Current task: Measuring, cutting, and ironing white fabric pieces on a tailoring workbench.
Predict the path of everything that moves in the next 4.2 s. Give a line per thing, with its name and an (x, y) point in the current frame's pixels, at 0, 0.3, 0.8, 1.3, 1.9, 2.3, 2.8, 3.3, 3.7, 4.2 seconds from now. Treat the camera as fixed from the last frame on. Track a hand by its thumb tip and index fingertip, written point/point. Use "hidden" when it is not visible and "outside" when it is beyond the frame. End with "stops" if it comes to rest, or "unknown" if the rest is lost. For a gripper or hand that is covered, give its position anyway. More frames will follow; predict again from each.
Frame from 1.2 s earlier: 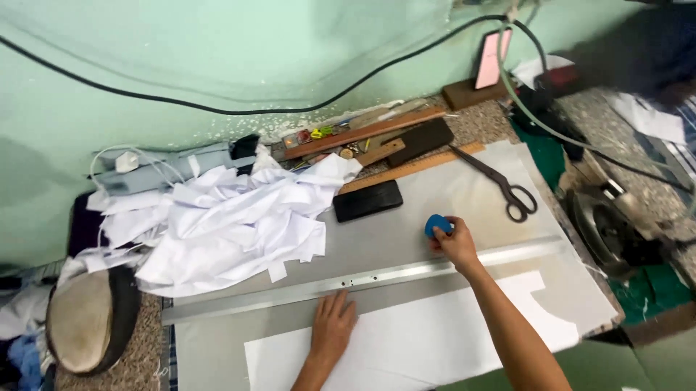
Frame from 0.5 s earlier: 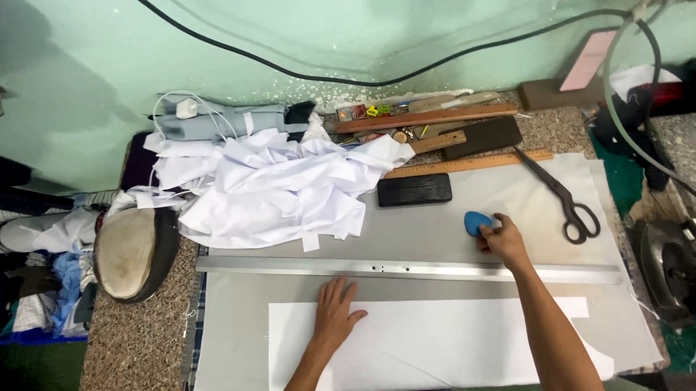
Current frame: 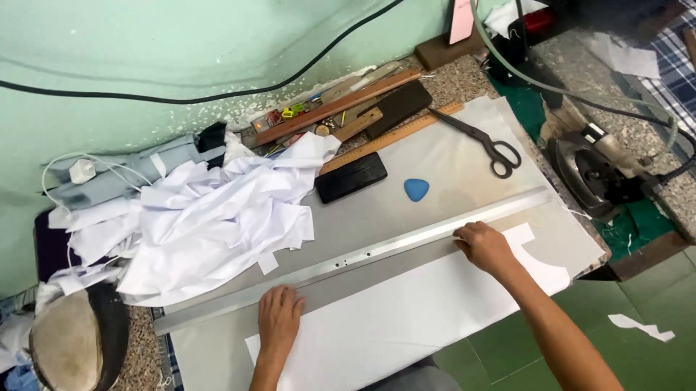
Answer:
white fabric panel with notched end: (402, 317) (402, 317) (401, 318) outside hidden hidden hidden hidden hidden hidden
long creased white fabric piece: (217, 255) (217, 255) (216, 249) (301, 251) (435, 282) (368, 246) (427, 295) (430, 300) (422, 298) outside
left hand: (299, 300)/(291, 292) (284, 319)/(265, 305) (318, 326)/(309, 331) (36, 312)/(34, 314) (525, 241)/(514, 235) (318, 273)/(311, 236) (281, 388)/(266, 386) (341, 334)/(334, 326) (330, 323)/(325, 322) outside
right hand: (458, 238)/(459, 233) (465, 233)/(465, 225) (292, 251)/(295, 243) (437, 205)/(443, 221) (540, 221)/(514, 184) (455, 266)/(445, 233) (495, 293)/(488, 260) (490, 279)/(489, 266) (492, 240)/(484, 239) (576, 344)/(559, 331)

